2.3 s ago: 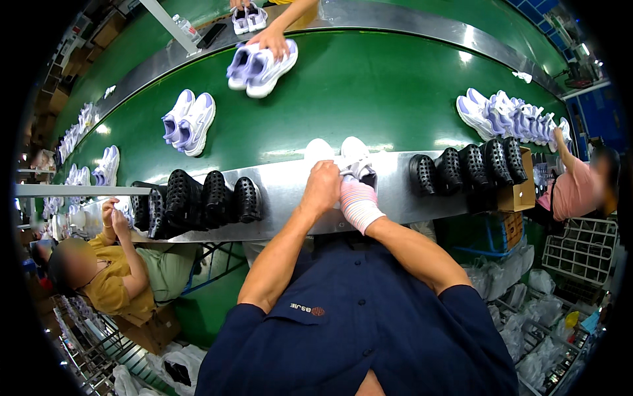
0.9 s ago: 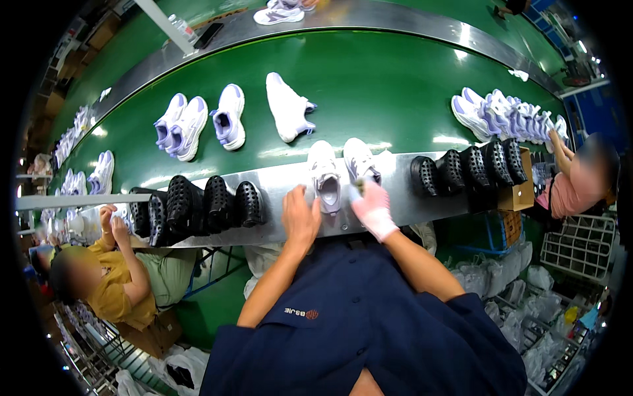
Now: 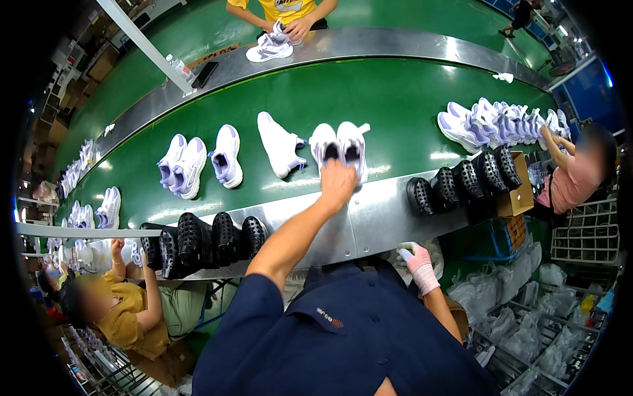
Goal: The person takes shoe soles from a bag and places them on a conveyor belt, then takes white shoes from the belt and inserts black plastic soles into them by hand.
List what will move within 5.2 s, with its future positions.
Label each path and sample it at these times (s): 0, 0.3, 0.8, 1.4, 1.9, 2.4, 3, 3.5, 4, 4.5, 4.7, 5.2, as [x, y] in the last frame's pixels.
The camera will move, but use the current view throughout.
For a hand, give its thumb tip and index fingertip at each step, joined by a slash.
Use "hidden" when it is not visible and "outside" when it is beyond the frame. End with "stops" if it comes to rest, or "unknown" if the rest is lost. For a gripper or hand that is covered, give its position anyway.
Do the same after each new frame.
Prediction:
small white and lilac sneaker: [325, 148] [321, 134] stops
small white and lilac sneaker: [352, 149] [347, 131] stops
white and lilac sneaker: [280, 146] [280, 146] [259, 140] [234, 159] stops
white and lilac strap sneaker: [458, 132] [458, 132] [458, 132] [458, 132] [458, 132] [447, 135] [401, 128] [328, 214] [350, 212] stops
white and lilac strap sneaker: [468, 121] [468, 121] [468, 121] [468, 121] [468, 121] [455, 120] [427, 121] [355, 200] [372, 198] [372, 198] [372, 198] [363, 203]
black perforated plastic insert: hidden hidden hidden hidden hidden hidden hidden hidden [473, 180] [416, 246] [405, 257] [379, 211]
left hand: [357, 181]/[349, 175] [323, 161]/[324, 151] [266, 177]/[263, 168] [344, 200]/[344, 188] [367, 217]/[364, 198] [369, 221]/[368, 201] [365, 209]/[358, 190] [326, 214]/[315, 203] [356, 217]/[359, 209] [411, 262]/[413, 231] [399, 268]/[400, 250] [366, 200]/[361, 197]
right hand: [400, 250]/[398, 246] [419, 276]/[422, 276] [412, 284]/[415, 285] [413, 274]/[417, 273] [481, 139]/[482, 137] [467, 137]/[472, 137] [419, 124]/[424, 124] [352, 227]/[354, 224] [472, 199]/[485, 192] [427, 255]/[430, 237] [410, 267]/[422, 258] [385, 224]/[395, 227]

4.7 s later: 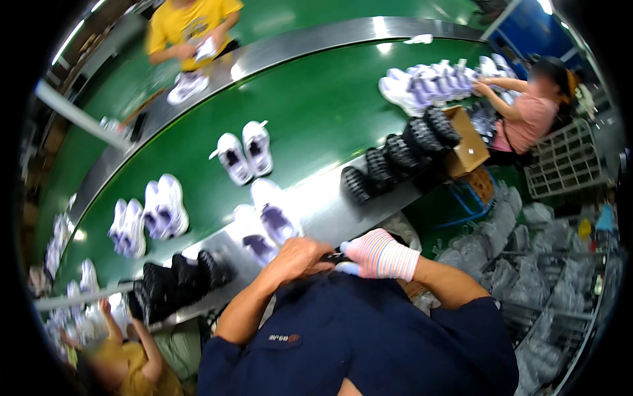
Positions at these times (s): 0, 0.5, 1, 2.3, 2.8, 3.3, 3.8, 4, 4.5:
white and lilac strap sneaker: [254, 235] [254, 235] [254, 235] [254, 235] [254, 235] [254, 235] [254, 235] [254, 235] [272, 211]
white and lilac strap sneaker: [275, 211] [285, 215] [306, 210] [307, 202] stops
black perforated plastic insert: [334, 257] [303, 217] [318, 215] hidden hidden hidden hidden hidden hidden
black perforated plastic insert: hidden hidden hidden [160, 285] [158, 286] [185, 244] [286, 247] [297, 243] [300, 227]
left hand: [331, 270]/[329, 251] [289, 210]/[286, 208] [314, 224]/[295, 189] [209, 276]/[200, 277] [177, 291]/[165, 296] [206, 269]/[185, 272] [280, 229]/[274, 223] [280, 225]/[275, 222] [284, 210]/[276, 205]
right hand: [340, 267]/[353, 253] [311, 229]/[324, 227] [328, 225]/[338, 215] [330, 220]/[335, 209] [313, 233]/[316, 226] [278, 240]/[277, 227] [297, 256]/[300, 252] [301, 260]/[326, 248] [314, 233]/[327, 228]

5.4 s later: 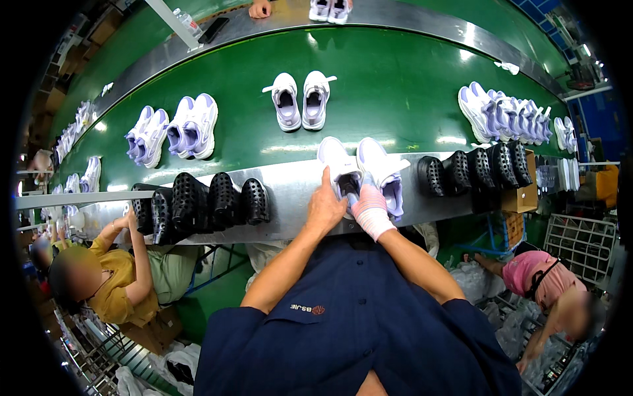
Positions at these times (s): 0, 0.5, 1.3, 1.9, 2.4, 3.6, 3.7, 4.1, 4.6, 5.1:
white and lilac strap sneaker: [340, 173] [340, 172] [334, 183] [413, 95] [352, 87] stops
white and lilac strap sneaker: [381, 175] [381, 175] [364, 191] [436, 108] [378, 89] stops
white and lilac strap sneaker: [473, 113] [473, 113] [473, 113] [473, 113] [473, 113] [471, 121] [455, 117] [442, 101] [377, 181] [407, 177]
white and lilac strap sneaker: [484, 109] [484, 109] [484, 109] [484, 109] [484, 109] [482, 110] [470, 113] [465, 98] [407, 164] [423, 170]
black perforated plastic insert: [347, 184] [344, 182] [338, 188] [420, 96] [358, 87] stops
left hand: [344, 197]/[326, 170] [338, 193]/[322, 171] [360, 229]/[354, 220] [431, 136]/[425, 125] [383, 117]/[375, 105] [381, 184]/[378, 164] [377, 185]/[373, 166] [381, 176]/[374, 155] [361, 181]/[349, 165] [352, 188]/[353, 172]
right hand: [351, 198]/[363, 187] [352, 192]/[362, 188] [382, 209]/[385, 205] [438, 259]/[435, 257] [445, 248]/[442, 245] [481, 124]/[484, 123] [467, 120]/[470, 121] [450, 99]/[454, 100] [377, 184]/[382, 184] [487, 184]/[503, 180]

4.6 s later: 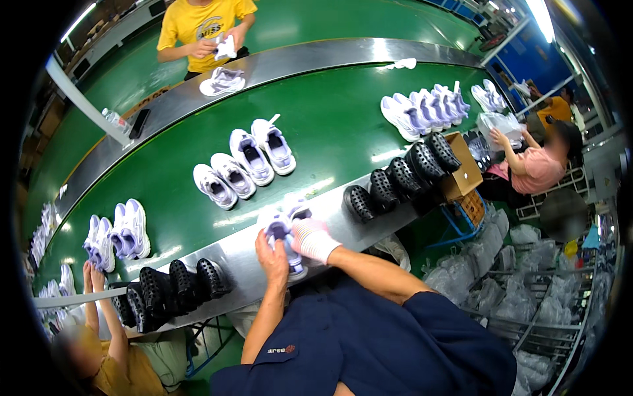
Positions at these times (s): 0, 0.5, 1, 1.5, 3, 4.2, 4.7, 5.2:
white and lilac strap sneaker: [280, 241] [287, 234] [287, 234] [287, 234] [287, 234] [287, 234] [287, 234] [305, 213]
white and lilac strap sneaker: [299, 217] [308, 219] [308, 219] [308, 219] [321, 219] [332, 209] stops
black perforated plastic insert: [404, 175] [406, 176] [366, 247] [341, 276] hidden hidden hidden hidden
black perforated plastic insert: hidden hidden hidden hidden [161, 285] [252, 233] [315, 258] [329, 247]
left hand: [278, 241]/[264, 230] [259, 254]/[253, 241] [358, 264]/[359, 227] [333, 285]/[339, 262] [280, 269]/[260, 261] [261, 265]/[241, 255] [296, 234]/[299, 238] [304, 224]/[299, 218]
right hand: [291, 240]/[298, 237] [408, 193]/[424, 181] [377, 258]/[374, 233] [344, 286]/[360, 277] [334, 229]/[336, 225] [294, 251]/[286, 234] [322, 270]/[325, 251] [336, 255]/[352, 250]

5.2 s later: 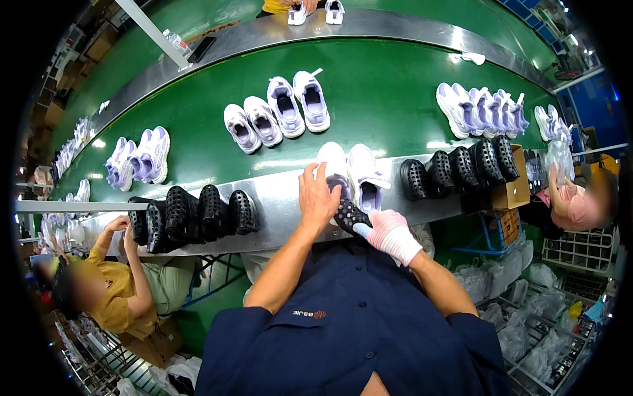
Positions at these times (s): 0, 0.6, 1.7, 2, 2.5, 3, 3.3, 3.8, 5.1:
white and lilac strap sneaker: [333, 173] [324, 178] [333, 185] [339, 180] [356, 137] [346, 96] stops
white and lilac strap sneaker: [365, 179] [365, 179] [365, 179] [369, 181] [384, 142] [375, 101] stops
white and lilac strap sneaker: [452, 110] [452, 110] [452, 110] [452, 110] [452, 110] [452, 110] [449, 108] [439, 109] [348, 186]
white and lilac strap sneaker: [466, 109] [466, 109] [466, 109] [466, 109] [466, 109] [466, 109] [464, 102] [457, 115] [412, 172]
left hand: [333, 186]/[328, 177] [340, 185]/[342, 176] [325, 220]/[316, 197] [352, 232]/[360, 206] [378, 177]/[371, 167] [368, 196]/[365, 177] [368, 204]/[365, 185] [372, 207]/[370, 187] [323, 189]/[314, 171]
right hand: [355, 228]/[374, 227] [341, 202]/[346, 196] [369, 210]/[376, 204] [378, 204]/[382, 201] [393, 231]/[392, 227] [444, 180]/[447, 174] [465, 118]/[467, 121] [452, 110]/[455, 112] [508, 180]/[523, 179]

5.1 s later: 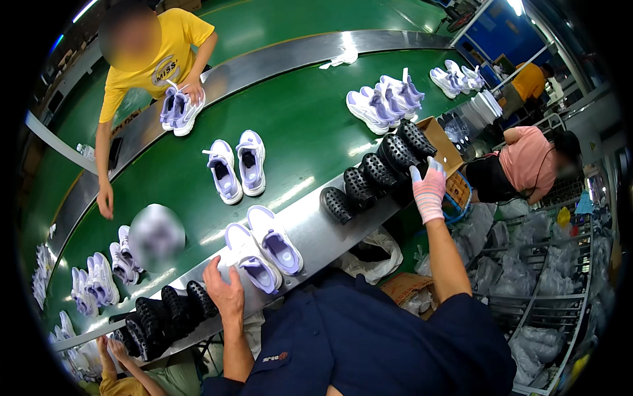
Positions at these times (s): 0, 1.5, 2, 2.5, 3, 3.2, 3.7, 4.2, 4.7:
white and lilac strap sneaker: [252, 257] [258, 259] [254, 249] [254, 249] [254, 249] [254, 249] [254, 249] [260, 247] [257, 233]
white and lilac strap sneaker: [275, 240] [275, 240] [275, 240] [275, 240] [284, 224] [297, 227] [296, 223] [303, 222] [303, 222]
black perforated plastic insert: [377, 170] [379, 170] [374, 175] [329, 235] [306, 228] [304, 230] hidden hidden hidden
black perforated plastic insert: hidden hidden hidden [333, 141] [333, 141] [333, 141] [333, 141] [324, 138] [292, 173]
left hand: [231, 270]/[217, 258] [274, 233]/[263, 237] [315, 206]/[297, 183] [318, 229]/[298, 209] [295, 229]/[294, 225] [298, 234]/[280, 210] [299, 237]/[281, 228] [293, 277]/[284, 269] [278, 235]/[280, 228]
right hand: [413, 169]/[430, 158] [386, 186]/[397, 178] [392, 188]/[391, 183] [336, 247]/[348, 244] [304, 244]/[310, 237] [315, 239]/[323, 227] [310, 235]/[317, 228] [312, 145]/[321, 137] [302, 174]/[297, 169]

